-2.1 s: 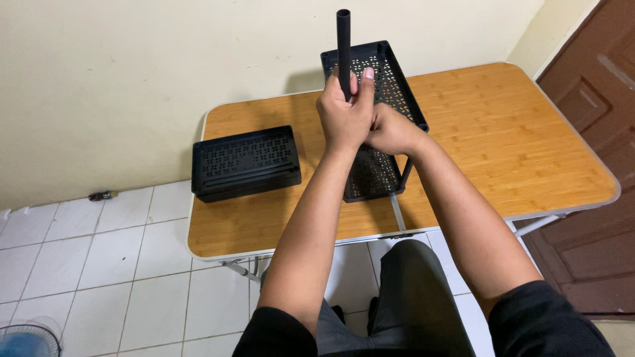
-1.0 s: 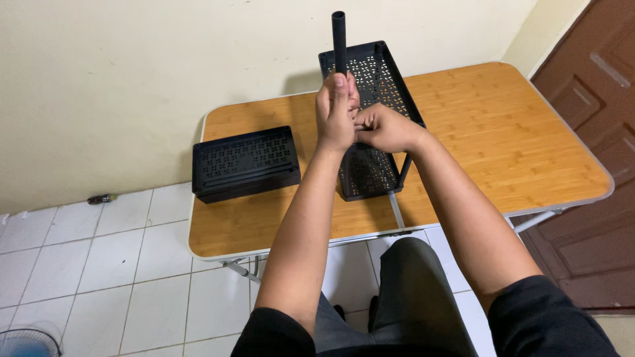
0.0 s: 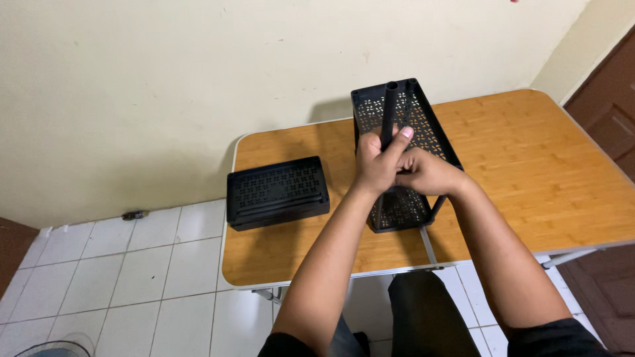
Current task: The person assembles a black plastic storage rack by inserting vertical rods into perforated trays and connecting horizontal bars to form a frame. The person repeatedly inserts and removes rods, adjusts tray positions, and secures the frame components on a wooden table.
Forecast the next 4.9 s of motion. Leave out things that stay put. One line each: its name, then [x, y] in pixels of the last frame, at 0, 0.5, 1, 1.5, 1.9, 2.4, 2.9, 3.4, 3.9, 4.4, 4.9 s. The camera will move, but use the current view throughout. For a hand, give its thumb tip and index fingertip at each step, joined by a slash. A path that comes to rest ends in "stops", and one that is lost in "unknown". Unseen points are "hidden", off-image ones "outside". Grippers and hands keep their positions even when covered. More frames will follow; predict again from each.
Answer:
left hand: [410, 130]/[393, 154] [406, 128]/[393, 152] [386, 129]/[394, 134] [403, 129]/[397, 137] [407, 131]/[388, 151] [374, 133]/[389, 138] [395, 131]/[394, 139] [398, 130]/[387, 153] [392, 128]/[394, 126] [404, 129]/[392, 132] [402, 132]/[388, 147]
right hand: [394, 182]/[391, 183] [392, 179]/[391, 184] [395, 177]/[394, 182] [395, 180]/[393, 182] [389, 180]/[384, 178] [387, 182]/[386, 178] [393, 180]/[390, 180] [385, 181]/[381, 176] [392, 182]/[388, 178] [383, 178]/[383, 167] [385, 184]/[386, 167]

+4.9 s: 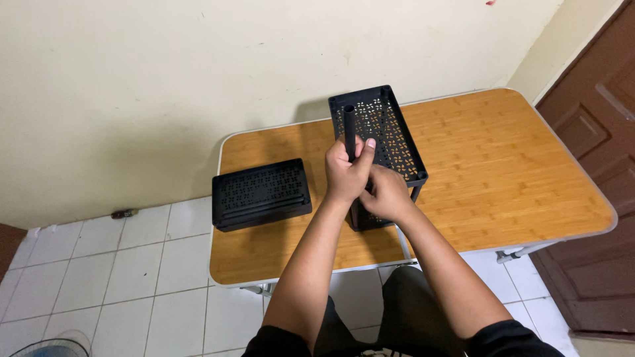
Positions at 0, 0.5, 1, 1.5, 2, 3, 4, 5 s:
left hand: [372, 142]/[358, 156] [374, 149]/[357, 160] [370, 153]/[364, 156] [374, 149]/[359, 169] [371, 149]/[361, 166] [371, 145]/[366, 161] [352, 148]/[365, 146] [375, 141]/[353, 163]

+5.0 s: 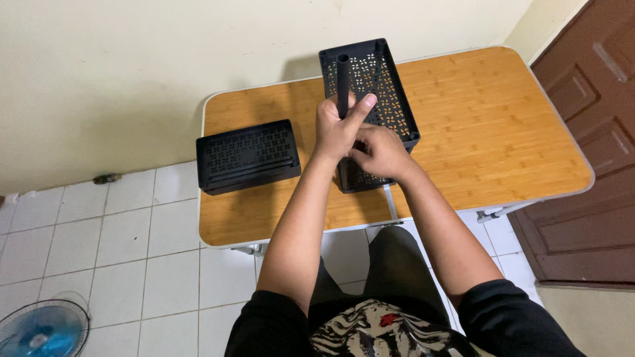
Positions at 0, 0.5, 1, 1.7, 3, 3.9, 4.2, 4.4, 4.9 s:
left hand: [371, 99]/[347, 123] [356, 98]/[348, 97] [358, 103]/[355, 105] [339, 100]/[349, 107] [338, 98]/[350, 106] [339, 104]/[351, 110] [367, 101]/[353, 124] [367, 98]/[351, 126] [362, 94]/[360, 115]

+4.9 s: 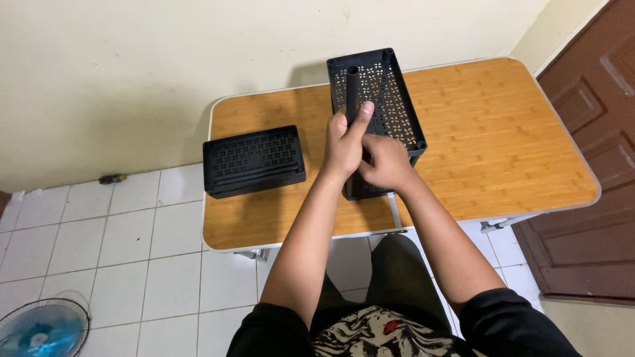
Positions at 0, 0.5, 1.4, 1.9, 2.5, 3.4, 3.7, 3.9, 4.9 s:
left hand: [369, 105]/[366, 125] [372, 107]/[359, 134] [345, 122]/[358, 123] [368, 106]/[361, 132] [360, 112]/[361, 116] [376, 112]/[353, 132] [374, 117]/[353, 132] [360, 112]/[359, 115] [373, 108]/[354, 131]
right hand: [361, 161]/[360, 152] [359, 163]/[361, 154] [356, 165]/[357, 152] [357, 163]/[357, 152] [360, 160]/[356, 149] [356, 161]/[359, 150] [348, 165]/[353, 149] [353, 163]/[350, 146] [358, 160]/[359, 148]

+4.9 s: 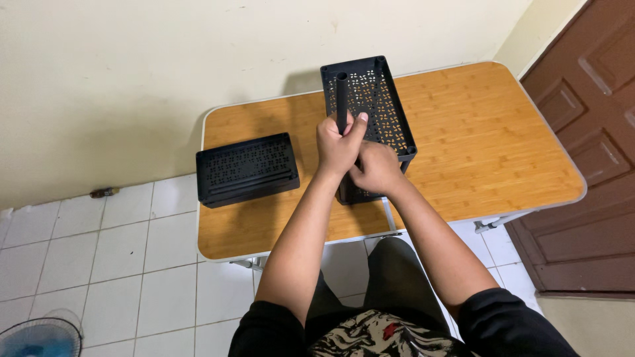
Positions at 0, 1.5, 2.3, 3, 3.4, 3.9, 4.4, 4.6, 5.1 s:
left hand: [363, 115]/[346, 137] [343, 127]/[356, 125] [357, 123]/[339, 119] [350, 125]/[349, 111] [358, 133]/[342, 124] [354, 131]/[347, 118] [352, 130]/[341, 116] [350, 130]/[345, 116] [353, 130]/[342, 120]

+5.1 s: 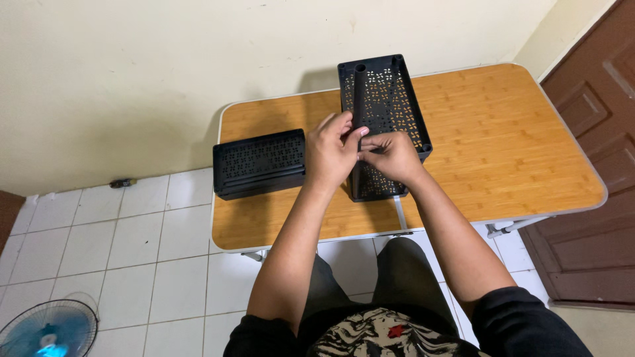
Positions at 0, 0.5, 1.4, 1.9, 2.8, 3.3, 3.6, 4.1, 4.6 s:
black plastic rod: [358, 110] [357, 112] [356, 109] [358, 111] [329, 116] [328, 121] [324, 130] [267, 154] [229, 173]
left hand: [365, 127]/[354, 117] [367, 131]/[352, 116] [364, 128]/[351, 106] [366, 127]/[353, 105] [327, 110]/[316, 99] [284, 124]/[259, 114] [260, 142]/[249, 128] [199, 172]/[187, 170] [166, 193]/[159, 193]
right hand: [360, 155]/[357, 144] [362, 157]/[359, 148] [357, 156]/[358, 145] [357, 157]/[357, 148] [368, 148]/[361, 137] [388, 124]/[386, 112] [390, 123]/[381, 111] [338, 140]/[329, 128] [293, 155]/[286, 149]

